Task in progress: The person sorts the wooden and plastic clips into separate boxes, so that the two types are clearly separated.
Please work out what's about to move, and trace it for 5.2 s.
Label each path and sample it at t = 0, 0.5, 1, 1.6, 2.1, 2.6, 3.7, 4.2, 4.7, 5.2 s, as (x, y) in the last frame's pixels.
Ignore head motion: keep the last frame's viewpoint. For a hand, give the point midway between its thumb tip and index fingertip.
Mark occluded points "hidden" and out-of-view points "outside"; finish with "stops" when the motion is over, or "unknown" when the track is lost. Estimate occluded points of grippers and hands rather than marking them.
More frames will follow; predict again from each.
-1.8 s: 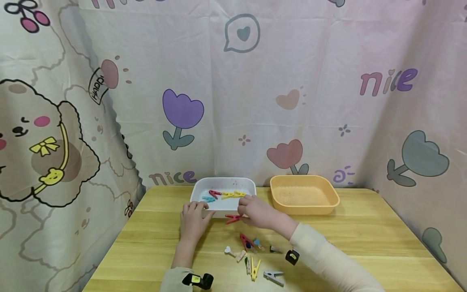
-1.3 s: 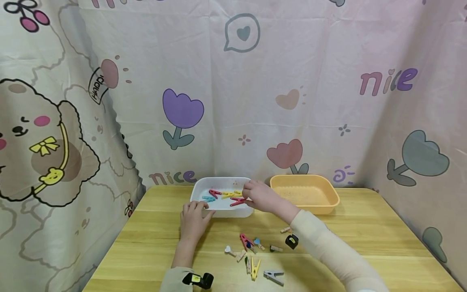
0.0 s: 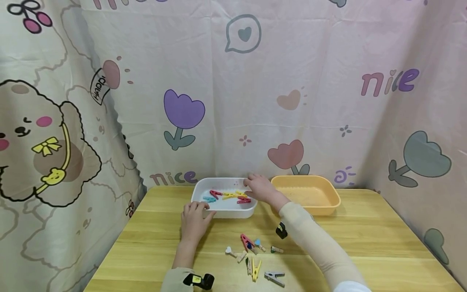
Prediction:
red plastic clothespin: (246, 242) (246, 242) (246, 242) (246, 242) (245, 242) (244, 241) (243, 222) (239, 208) (236, 199) (233, 196)
right hand: (240, 191) (241, 200) (243, 216) (244, 240) (244, 244) (243, 242) (242, 220) (238, 207) (234, 200) (230, 196)

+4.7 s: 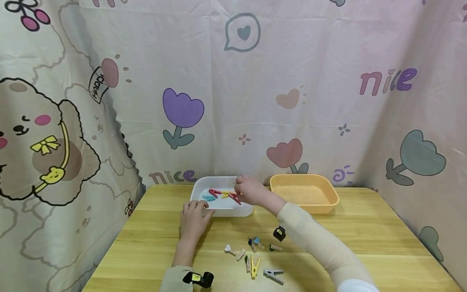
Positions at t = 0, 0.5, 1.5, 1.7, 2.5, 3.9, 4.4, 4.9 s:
right hand: (233, 198) (229, 195) (225, 194) (225, 194) (235, 198) (246, 230) (248, 247) (253, 261)

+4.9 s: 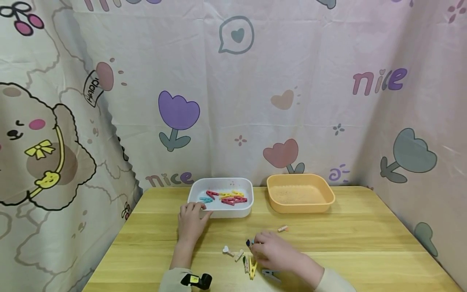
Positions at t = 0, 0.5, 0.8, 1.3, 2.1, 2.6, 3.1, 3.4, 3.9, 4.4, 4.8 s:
yellow plastic clothespin: (252, 268) (252, 268) (250, 265) (247, 258) (243, 236) (237, 224) (233, 214) (230, 208) (226, 200) (221, 197) (218, 195)
right hand: (251, 261) (252, 265) (252, 266) (251, 259) (244, 239) (239, 226) (234, 216) (230, 209) (227, 201) (221, 197) (218, 196)

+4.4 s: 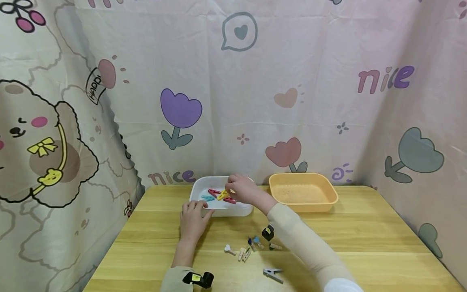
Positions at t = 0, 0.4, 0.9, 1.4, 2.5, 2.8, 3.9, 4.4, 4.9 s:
right hand: (223, 196) (220, 195) (217, 196) (215, 196) (220, 198) (227, 203) (247, 227) (257, 242) (265, 256)

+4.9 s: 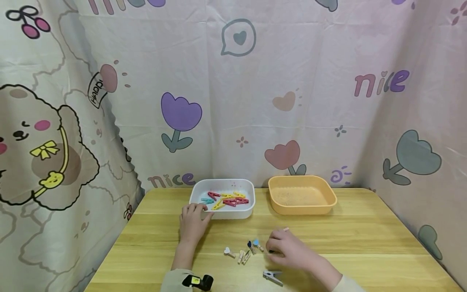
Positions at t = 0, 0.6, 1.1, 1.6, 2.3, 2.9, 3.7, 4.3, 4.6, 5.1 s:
gray plastic clothespin: (272, 277) (272, 277) (271, 276) (270, 273) (266, 262) (261, 246) (255, 224) (246, 211) (240, 207) (232, 199)
right hand: (264, 258) (270, 271) (272, 276) (271, 273) (268, 261) (261, 245) (253, 223) (245, 210) (239, 206) (230, 199)

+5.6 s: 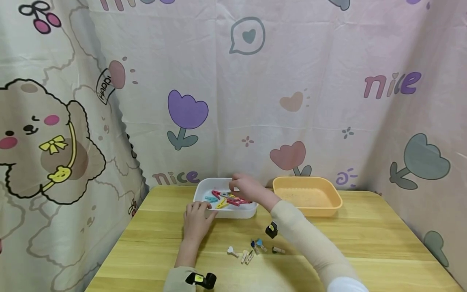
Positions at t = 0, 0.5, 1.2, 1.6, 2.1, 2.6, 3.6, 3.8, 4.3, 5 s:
gray plastic clothespin: (228, 195) (221, 195) (213, 195) stops
right hand: (226, 195) (219, 194) (210, 194) (208, 196) (206, 194) (210, 192) (227, 198) (231, 198) (246, 197) (274, 201)

